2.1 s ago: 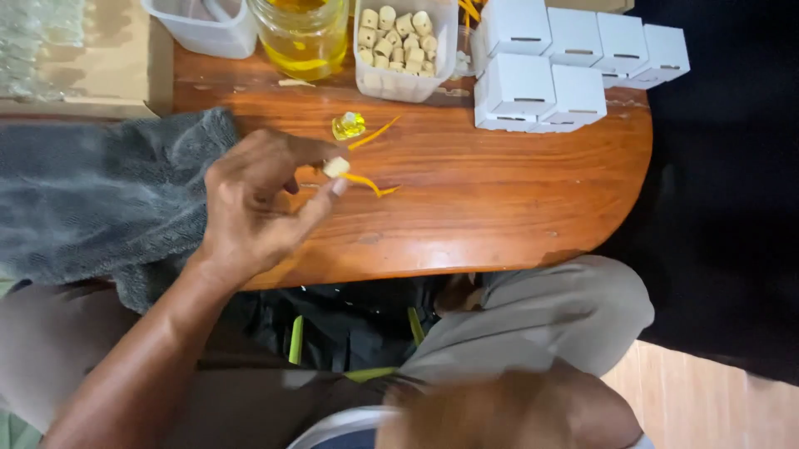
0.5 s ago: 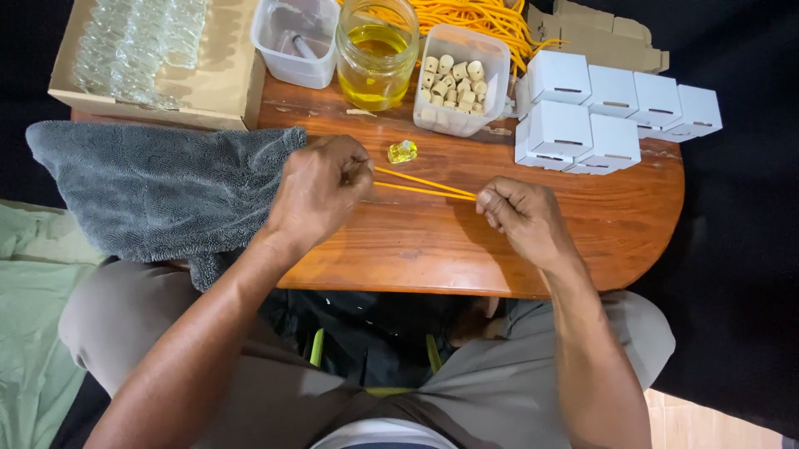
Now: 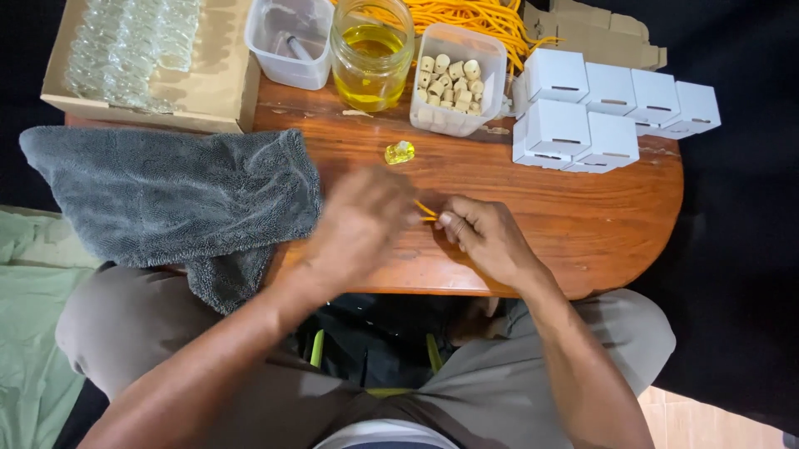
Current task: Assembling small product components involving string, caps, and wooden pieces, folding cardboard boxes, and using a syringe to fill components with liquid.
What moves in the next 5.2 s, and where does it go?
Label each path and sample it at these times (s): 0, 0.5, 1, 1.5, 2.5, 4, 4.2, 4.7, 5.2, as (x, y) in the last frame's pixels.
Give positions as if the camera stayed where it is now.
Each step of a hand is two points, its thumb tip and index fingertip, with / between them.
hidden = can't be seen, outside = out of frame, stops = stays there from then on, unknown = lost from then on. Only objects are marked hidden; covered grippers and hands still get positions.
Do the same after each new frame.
orange string: (427, 213) (430, 199) (425, 201) (434, 208) (476, 197) (432, 215) (427, 213) (426, 210) (416, 235)
left hand: (412, 213)/(408, 198) (414, 206)/(419, 201) (416, 202)/(426, 197) (423, 213)/(436, 211) (400, 223)/(397, 234) (422, 219)/(430, 211) (419, 216)/(426, 208) (418, 218)/(424, 208) (416, 213)/(424, 200)
right hand: (443, 212)/(444, 230) (469, 202)/(460, 203) (456, 216)/(446, 208) (445, 206)/(445, 203) (549, 173)/(553, 169) (492, 93)/(484, 92) (491, 82)/(492, 91) (488, 83)/(497, 96) (485, 92)/(487, 99)

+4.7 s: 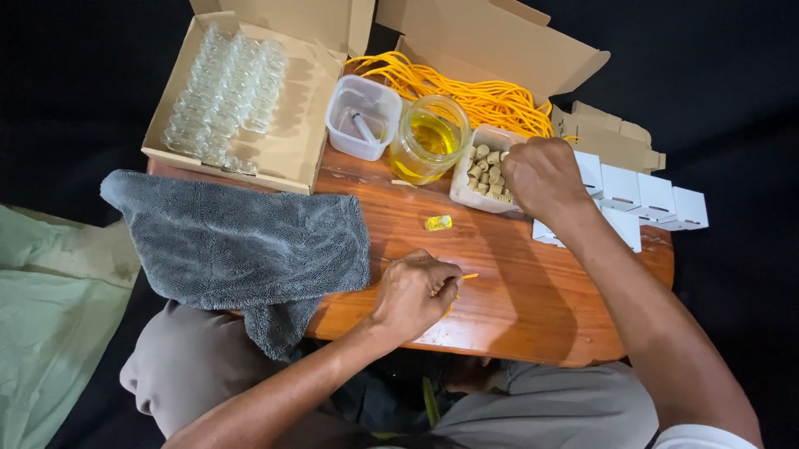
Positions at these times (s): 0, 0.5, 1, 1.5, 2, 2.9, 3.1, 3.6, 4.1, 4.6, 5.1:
orange string: (462, 278) (450, 298) (450, 297) (447, 300) (449, 300) (447, 300) (447, 299) (446, 298) (452, 293) (449, 308) (447, 309)
small wooden bead: hidden hidden hidden hidden hidden hidden hidden hidden (496, 252) (477, 270) (476, 273)
right hand: (519, 169)/(525, 181) (517, 179)/(518, 183) (510, 189)/(517, 188) (515, 186)/(521, 189) (494, 185)/(491, 179) (513, 185)/(513, 192) (511, 182)/(513, 186) (511, 172)/(519, 186) (492, 258)/(488, 240) (477, 273)/(476, 260) (475, 276)/(476, 264)

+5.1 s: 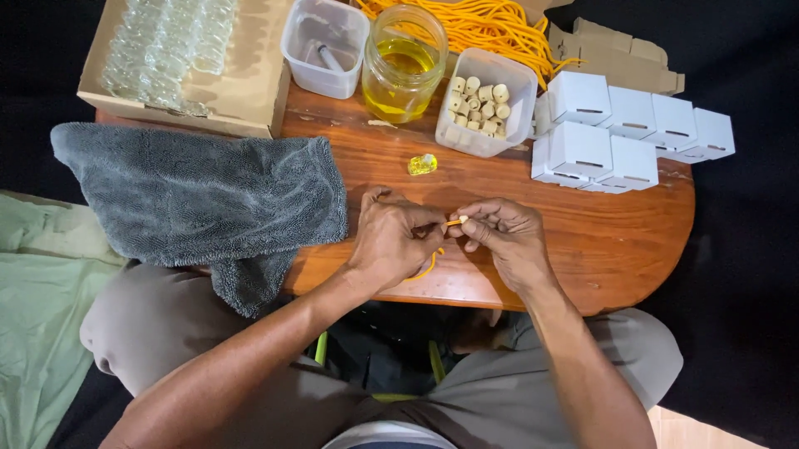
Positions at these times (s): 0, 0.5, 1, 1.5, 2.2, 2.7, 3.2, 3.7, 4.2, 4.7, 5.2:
orange string: (433, 259) (436, 259) (436, 259) (436, 256) (435, 256) (440, 260) (474, 239) (523, 243) (476, 244) (482, 235) (479, 236)
left hand: (442, 234)/(448, 224) (444, 233)/(453, 224) (446, 230)/(453, 222) (442, 224)/(448, 218) (442, 224)/(446, 215) (452, 235)/(452, 226) (462, 241)/(465, 238) (441, 241)/(450, 244) (444, 232)/(450, 229) (450, 235)/(452, 201) (443, 241)/(454, 213)
right hand: (462, 221)/(462, 208) (451, 232)/(455, 219) (464, 220)/(463, 207) (463, 225)/(463, 211) (460, 225)/(459, 209) (463, 228)/(461, 228) (496, 231)/(492, 236) (654, 211)/(646, 217) (497, 213)/(501, 187) (461, 228)/(455, 223) (459, 230)/(454, 230)

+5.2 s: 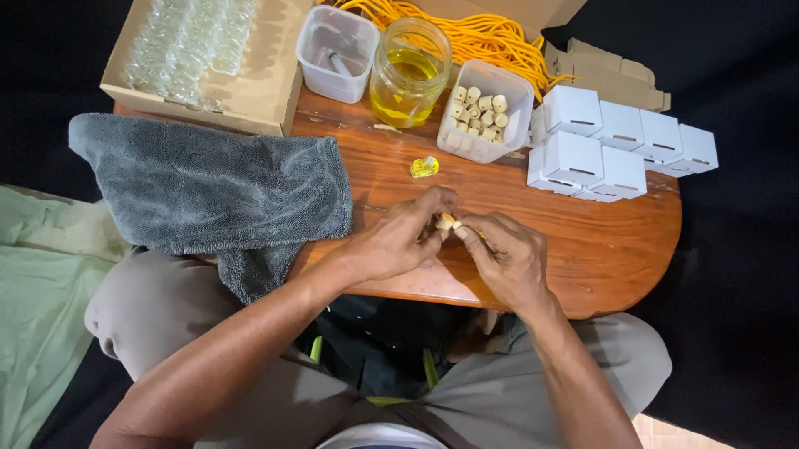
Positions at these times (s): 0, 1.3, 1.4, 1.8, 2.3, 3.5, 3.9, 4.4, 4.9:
wooden bottle cap: (443, 222) (445, 232) (447, 222) (448, 211) (461, 188) (465, 211) stops
orange string: (478, 233) (477, 237) (474, 231) (472, 212) (469, 188) (479, 211) (483, 210) (488, 214) (492, 209)
small glass bottle of yellow liquid: (424, 167) (424, 167) (424, 167) (424, 167) (425, 169) (444, 214) stops
small wooden bead: (457, 224) (454, 233) (456, 225) (459, 208) (472, 188) (476, 210) (479, 209) (483, 213) (481, 206)
left hand: (443, 238)/(455, 212) (450, 242)/(454, 230) (455, 235)/(454, 221) (448, 214)/(451, 154) (429, 183)/(424, 158) (453, 224)/(456, 207) (454, 221)/(457, 211) (458, 221)/(459, 222) (454, 225)/(458, 211)
right hand: (459, 227)/(454, 227) (458, 232)/(456, 234) (459, 227)/(455, 224) (450, 214)/(443, 197) (459, 188)/(457, 177) (470, 212)/(462, 202) (470, 215)/(464, 203) (474, 218)/(469, 208) (466, 229)/(469, 197)

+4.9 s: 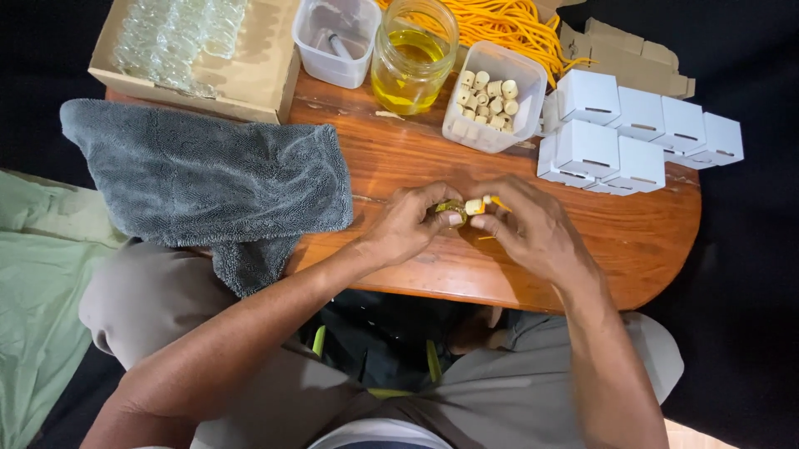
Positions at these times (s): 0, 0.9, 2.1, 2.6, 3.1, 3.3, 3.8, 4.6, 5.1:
orange string: (498, 203) hidden (494, 209) (482, 209) (491, 210) (480, 208) (488, 207) (530, 199) (475, 203)
left hand: (458, 219)/(462, 204) (460, 218)/(463, 206) (457, 219)/(465, 207) (457, 218)/(464, 208) (458, 218)/(463, 208) (458, 217)/(462, 208) (458, 218)/(462, 209) (462, 223)/(467, 202) (464, 216)/(464, 184)
right hand: (470, 224)/(474, 190) (472, 217)/(472, 211) (462, 222)/(468, 205) (469, 222)/(476, 210) (470, 220)/(475, 205) (470, 218)/(472, 209) (466, 219)/(473, 204) (466, 218)/(472, 217) (485, 197)/(478, 198)

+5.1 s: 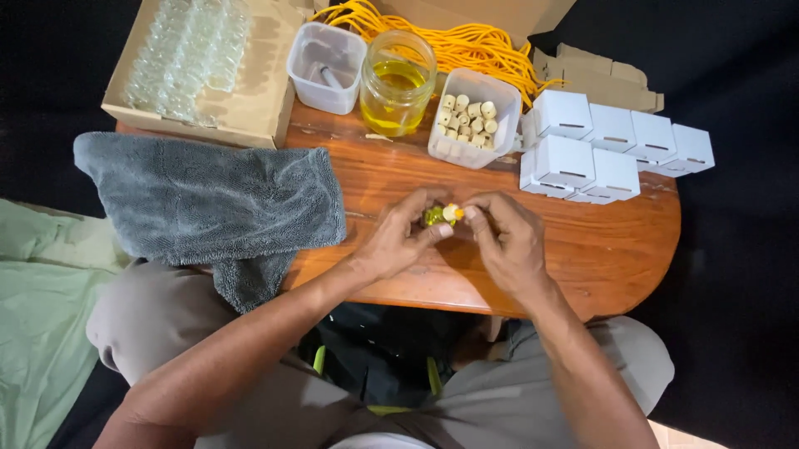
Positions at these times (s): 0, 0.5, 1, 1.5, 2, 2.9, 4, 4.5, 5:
wooden bottle cap: (451, 212) (446, 211) (442, 210) (419, 186) (394, 142) (409, 143) (408, 140) (407, 141) (397, 130)
orange string: (459, 215) (464, 213) (476, 200) (492, 185) (466, 160) (452, 164) (450, 159) (449, 160) (442, 154)
small glass bottle of yellow liquid: (434, 217) (426, 216) (419, 215) (403, 191) (384, 147) (400, 151) (400, 147) (399, 148) (388, 139)
small wooden bead: hidden (448, 214) (453, 208) (434, 184) (403, 140) (417, 140) (416, 138) (417, 137) (406, 125)
flat cardboard box blank: (599, 81) (599, 81) (599, 81) (599, 81) (599, 81) (599, 81) (593, 88) (609, 84) (654, 97)
left hand: (450, 227)/(449, 197) (444, 218)/(452, 214) (442, 215)/(448, 211) (421, 193)/(425, 183) (401, 147)/(402, 136) (398, 166)/(393, 139) (392, 163)/(394, 140) (390, 163)/(393, 138) (387, 169)/(392, 158)
right hand: (467, 208)/(461, 209) (477, 206)/(479, 218) (497, 186)/(505, 204) (551, 174)/(551, 192) (531, 176)/(521, 173) (644, 81)/(654, 69) (601, 98)/(661, 84) (658, 67)/(672, 58) (777, 37)/(789, 11)

